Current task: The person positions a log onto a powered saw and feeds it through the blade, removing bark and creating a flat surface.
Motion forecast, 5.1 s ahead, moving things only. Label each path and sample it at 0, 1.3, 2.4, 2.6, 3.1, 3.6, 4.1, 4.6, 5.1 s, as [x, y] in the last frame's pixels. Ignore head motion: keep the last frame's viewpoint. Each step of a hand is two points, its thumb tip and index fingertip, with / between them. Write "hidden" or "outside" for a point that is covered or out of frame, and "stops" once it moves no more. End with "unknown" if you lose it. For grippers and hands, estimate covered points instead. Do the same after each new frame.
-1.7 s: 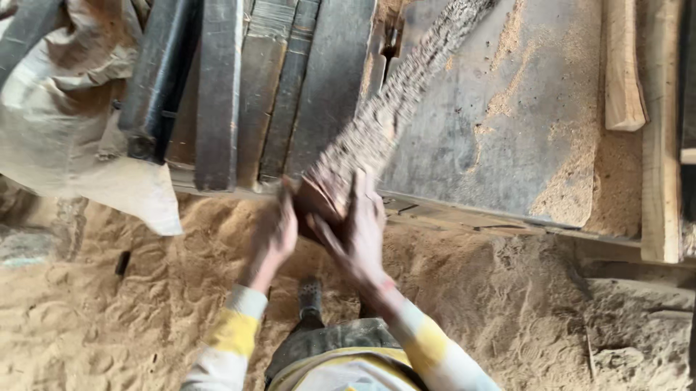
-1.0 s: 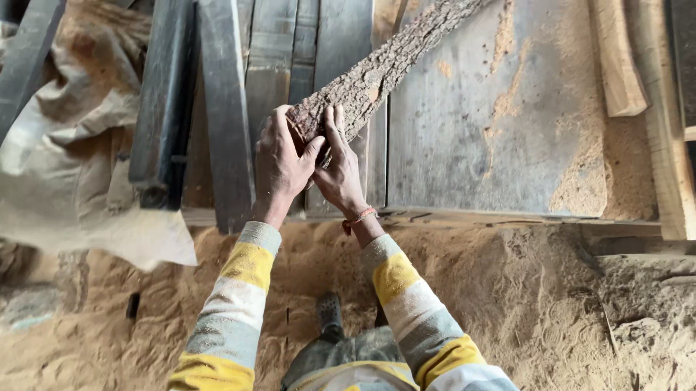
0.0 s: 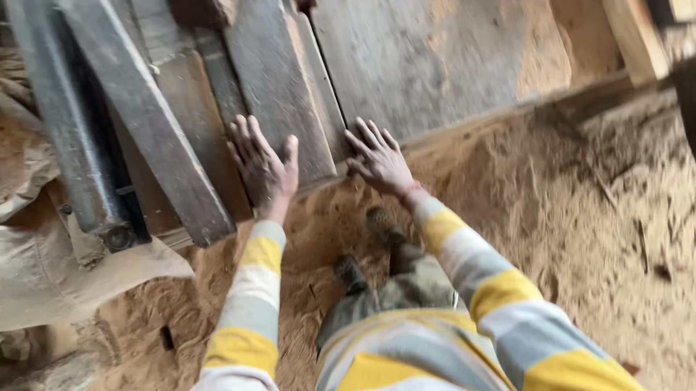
left hand: [291, 136]/[247, 115] [297, 118]/[262, 109] [291, 119]/[261, 112] [291, 120]/[260, 113] [291, 119]/[260, 113] [291, 117]/[261, 111] [295, 121]/[257, 115] [300, 114]/[260, 107] [294, 113]/[256, 106]
right hand: [349, 162]/[348, 131] [450, 61]/[443, 44] [448, 63]/[441, 46] [447, 64]/[442, 46] [447, 64]/[441, 47] [448, 62]/[441, 45] [418, 9]/outside outside outside

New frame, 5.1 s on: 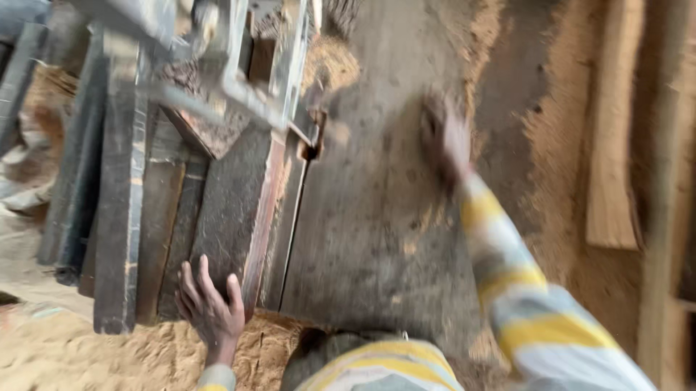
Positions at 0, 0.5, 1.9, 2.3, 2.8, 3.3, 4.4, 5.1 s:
large bark-covered log: hidden [492, 188] [488, 250] [447, 291] [423, 281] [327, 362] outside outside
left hand: [233, 274]/[202, 255] [293, 315]/[277, 290] [464, 348]/[435, 300] outside outside outside outside outside
right hand: [426, 121]/[428, 103] [497, 282]/[493, 274] [488, 330]/[542, 316] outside outside outside outside outside

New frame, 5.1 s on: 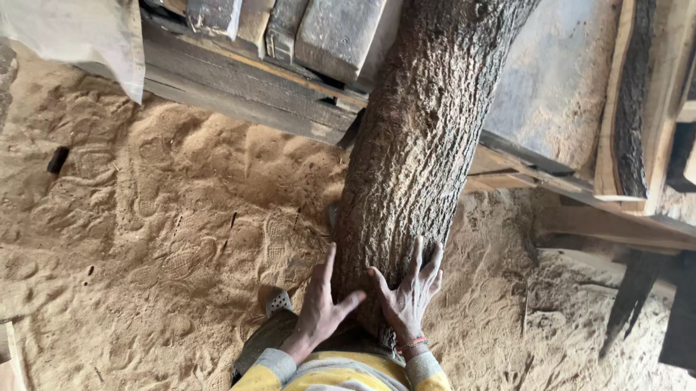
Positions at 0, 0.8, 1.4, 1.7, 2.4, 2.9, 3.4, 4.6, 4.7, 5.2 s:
large bark-covered log: [426, 119] [459, 51] [460, 30] [431, 128] [414, 122] [424, 92] [431, 65] outside outside outside
left hand: [364, 296]/[328, 245] [409, 255]/[373, 185] [397, 203]/[361, 160] [353, 302]/[313, 254] [371, 320]/[325, 255] [385, 289]/[338, 228] [394, 246]/[347, 185] [430, 139]/[395, 89] [432, 131]/[398, 81] [439, 102]/[403, 52]
right hand: [372, 269]/[425, 238] [411, 209]/[457, 175] [405, 191]/[454, 158] [364, 290]/[416, 258] [367, 287]/[416, 248] [380, 256]/[428, 218] [389, 215]/[437, 176] [425, 114]/[467, 78] [427, 107]/[470, 70] [435, 76]/[475, 43]

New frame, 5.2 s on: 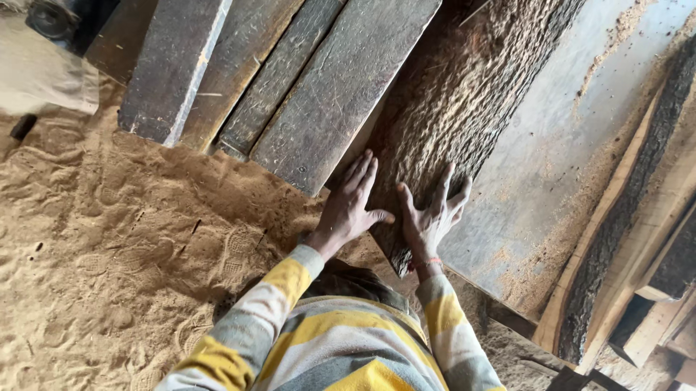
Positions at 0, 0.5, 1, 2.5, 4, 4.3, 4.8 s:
large bark-covered log: [470, 87] [484, 60] [502, 23] [407, 195] [352, 197] [368, 161] [409, 137]
left hand: [393, 221]/[370, 156] [421, 167]/[400, 101] [400, 164]/[387, 118] [288, 298]/[286, 297] [218, 327]/[211, 280] [237, 282]/[240, 252] [260, 264]/[270, 228]
right hand: [401, 187]/[456, 165] [427, 131]/[482, 110] [468, 69]/[518, 51] [336, 339]/[373, 325] [254, 315]/[301, 304] [260, 295]/[308, 284] [300, 264]/[348, 253]

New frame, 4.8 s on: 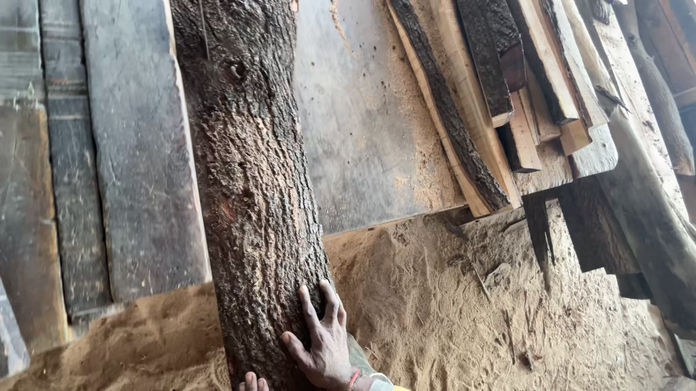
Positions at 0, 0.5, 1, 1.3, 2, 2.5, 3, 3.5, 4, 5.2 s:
large bark-covered log: [256, 174] [237, 130] [236, 94] [232, 104] [229, 93] [215, 68] [210, 21] [222, 2] [268, 171] [284, 291]
left hand: [269, 373]/[243, 341] [269, 348]/[244, 308] [262, 298]/[241, 244] [260, 287]/[239, 236] [233, 220]/[216, 167] [228, 184]/[196, 130] [200, 194]/[154, 157] [199, 199]/[162, 161] [288, 290]/[232, 273] outside
right hand: [285, 334]/[307, 287] [267, 266]/[287, 222] [263, 206]/[281, 163] [259, 193]/[273, 151] [264, 178]/[272, 145] [246, 130]/[252, 100] [225, 50]/[229, 24] [232, 7]/outside [342, 295]/[356, 254] outside

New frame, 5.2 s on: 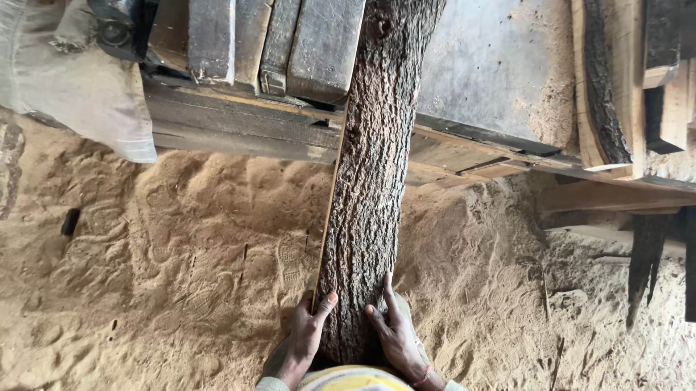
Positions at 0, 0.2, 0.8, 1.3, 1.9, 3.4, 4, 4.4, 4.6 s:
large bark-covered log: [375, 141] [376, 128] [382, 87] [380, 55] [381, 24] [386, 1] outside outside outside
left hand: [330, 297]/[319, 289] [331, 286]/[323, 282] [340, 242]/[331, 244] [347, 213]/[329, 206] [348, 177]/[354, 154] [358, 102]/[345, 55] [368, 64]/[347, 32] [361, 54]/[341, 25] [359, 52]/[342, 25]
right hand: [369, 309]/[393, 271] [369, 299]/[392, 260] [370, 246]/[392, 205] [371, 209]/[390, 169] [374, 152]/[391, 114] [392, 58]/[404, 45] [404, 4]/outside outside outside

